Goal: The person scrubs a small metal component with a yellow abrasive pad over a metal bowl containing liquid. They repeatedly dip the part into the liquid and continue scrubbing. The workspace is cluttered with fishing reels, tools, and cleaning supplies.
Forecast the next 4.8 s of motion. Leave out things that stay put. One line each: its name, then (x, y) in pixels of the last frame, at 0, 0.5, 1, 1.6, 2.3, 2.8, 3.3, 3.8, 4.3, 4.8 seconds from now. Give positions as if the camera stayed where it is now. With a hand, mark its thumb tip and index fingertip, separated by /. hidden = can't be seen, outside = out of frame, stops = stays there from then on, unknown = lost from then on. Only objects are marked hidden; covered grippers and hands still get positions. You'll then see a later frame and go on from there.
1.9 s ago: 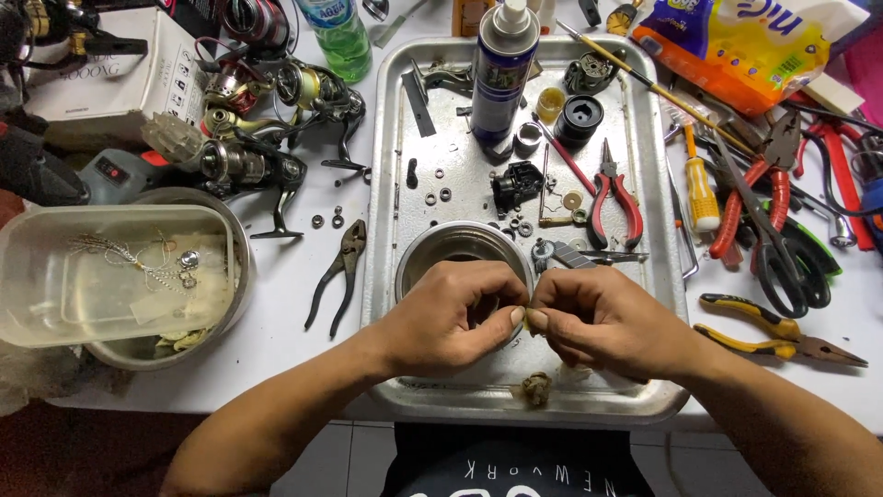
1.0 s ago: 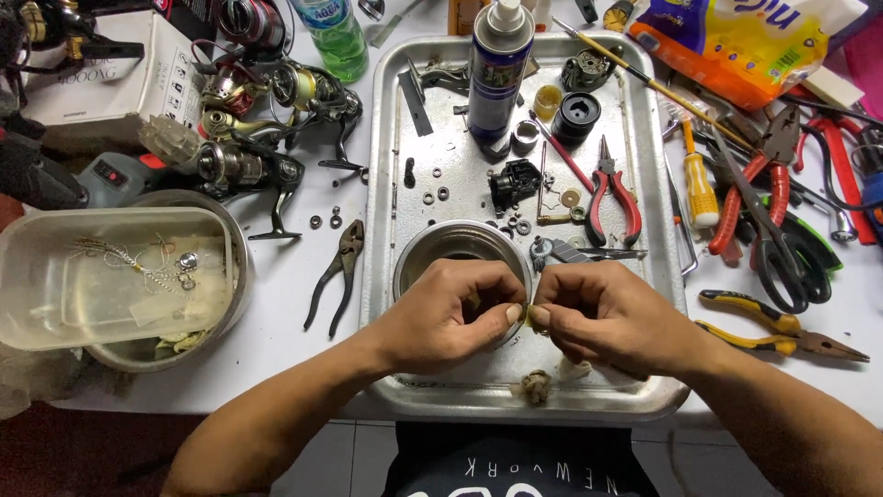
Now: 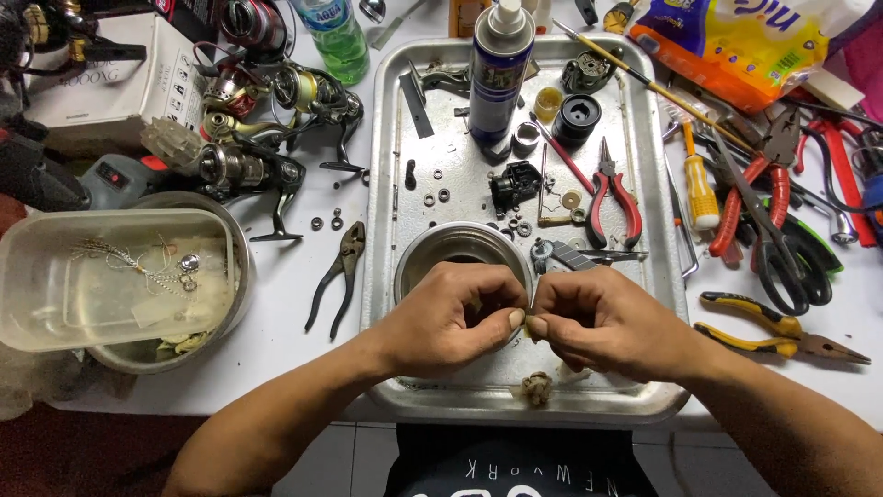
yellow abrasive pad: (531, 323) (535, 320) (535, 326) (535, 324) (532, 324) (551, 303) (535, 317) (535, 319) (532, 323) (530, 333)
right hand: (527, 326)/(542, 344) (534, 316)/(546, 334) (532, 322)/(544, 343) (534, 319)/(543, 337) (530, 323)/(543, 344) (550, 298)/(559, 316) (530, 318)/(534, 326) (534, 316)/(539, 330) (532, 324)/(539, 337) (529, 335)/(537, 348)

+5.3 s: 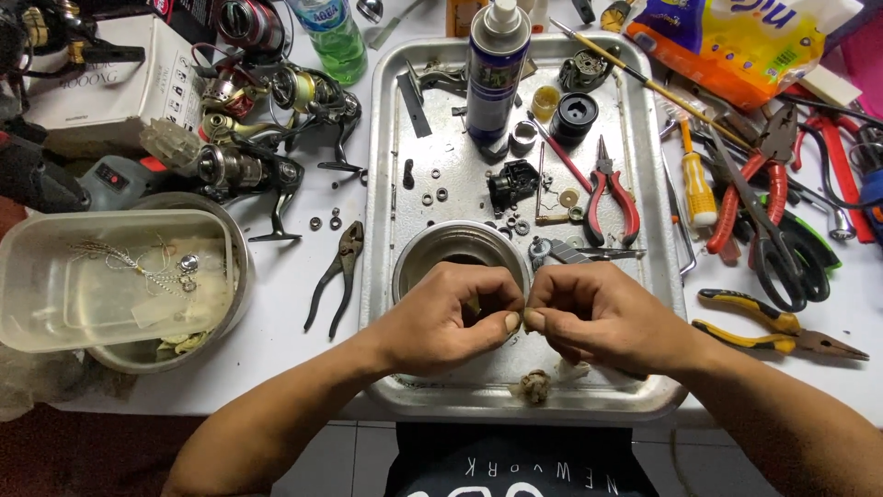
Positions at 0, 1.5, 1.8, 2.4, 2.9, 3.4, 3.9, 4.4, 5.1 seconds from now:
small metal component: (521, 318) (522, 310) (516, 300) (521, 308) (521, 300) (521, 299) hidden hidden hidden
yellow abrasive pad: (530, 322) (533, 300) (536, 296) (528, 292) (533, 287) (525, 284) (520, 290) stops
left hand: (516, 317)/(514, 327) (518, 306)/(516, 316) (510, 308)/(513, 314) (518, 308)/(518, 314) (515, 298)/(525, 294) (514, 304)/(521, 303) (515, 311)/(527, 309) (512, 315)/(524, 313) (515, 320)/(526, 316)
right hand: (528, 324)/(535, 337) (534, 299)/(539, 315) (543, 295)/(535, 304) (529, 303)/(525, 301) (529, 291)/(526, 300) (535, 292)/(524, 278) (524, 301)/(520, 282) (530, 304)/(526, 287) (525, 306)/(518, 287)

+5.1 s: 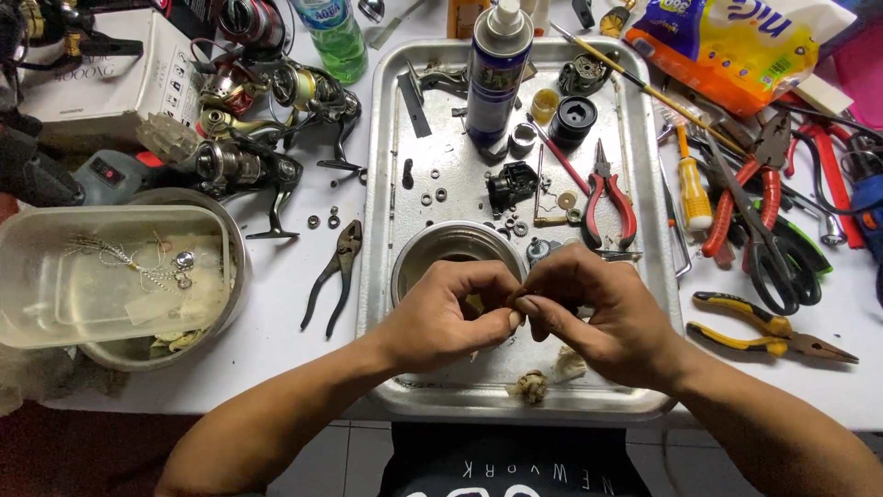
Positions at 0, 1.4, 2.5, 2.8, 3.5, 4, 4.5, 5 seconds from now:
yellow abrasive pad: (519, 295) (522, 293) (538, 291) (531, 296) (528, 298) (527, 301) (523, 302) (544, 283)
right hand: (526, 307)/(519, 288) (529, 300)/(523, 290) (541, 299)/(537, 282) (533, 305)/(530, 294) (530, 304)/(530, 292) (531, 305)/(531, 290) (527, 306)/(524, 292) (560, 278)/(549, 267)

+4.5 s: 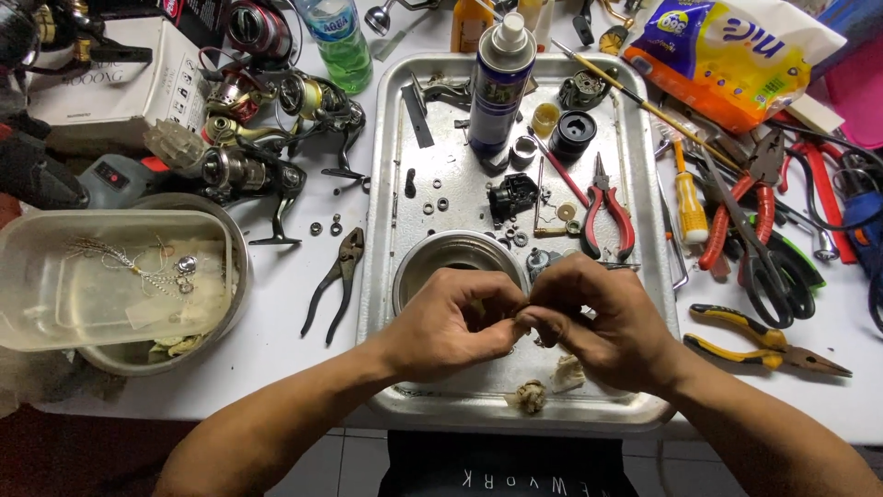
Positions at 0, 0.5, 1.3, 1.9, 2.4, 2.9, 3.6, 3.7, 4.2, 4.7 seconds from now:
yellow abrasive pad: (524, 311) (544, 292) (517, 305) (550, 270) (540, 278) (527, 290) stops
left hand: (520, 329)/(530, 330) (518, 319)/(528, 317) (522, 329)/(532, 321) (515, 311)/(524, 307) (515, 307)/(524, 307) (521, 320)/(528, 319) (519, 319)/(530, 315) stops
right hand: (528, 314)/(525, 300) (561, 287)/(550, 276) (527, 305)/(524, 290) (555, 272)/(553, 253) (548, 283)/(541, 289) (532, 298)/(528, 295) (537, 305)/(536, 287) stops

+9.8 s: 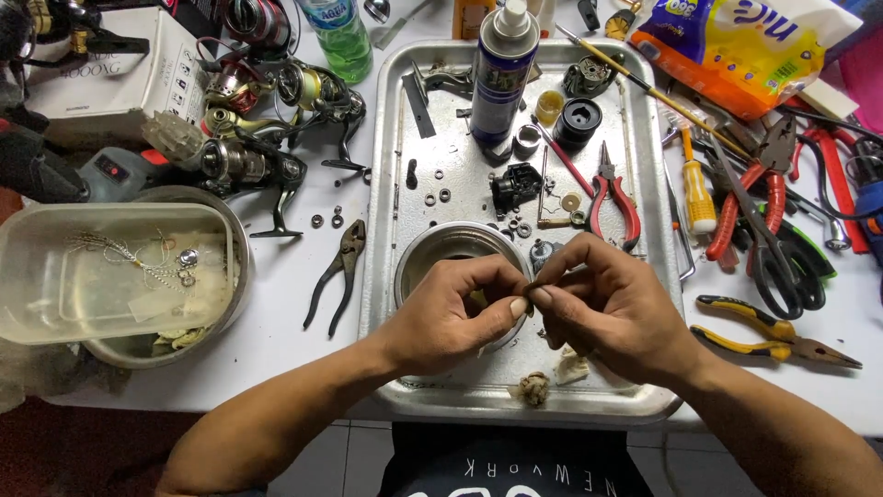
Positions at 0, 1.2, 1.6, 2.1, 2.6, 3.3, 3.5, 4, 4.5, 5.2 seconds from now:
small metal component: (528, 301) (529, 309) (529, 308) (529, 292) stops
yellow abrasive pad: (531, 290) (548, 292) (543, 291) (546, 275) (534, 266) (529, 277) (529, 277) (552, 259) (531, 274) (528, 275)
left hand: (521, 305)/(534, 307) (520, 313)/(527, 318) (522, 314)/(527, 320) (523, 302)/(531, 296) stops
right hand: (543, 292)/(537, 281) (539, 312)/(537, 313) (538, 311)/(537, 314) (538, 290)/(534, 297) (552, 273)/(531, 276) (533, 283)/(533, 273) (534, 287)/(533, 278) (568, 265)/(562, 257) (543, 279)/(538, 272) (537, 280)/(533, 274)

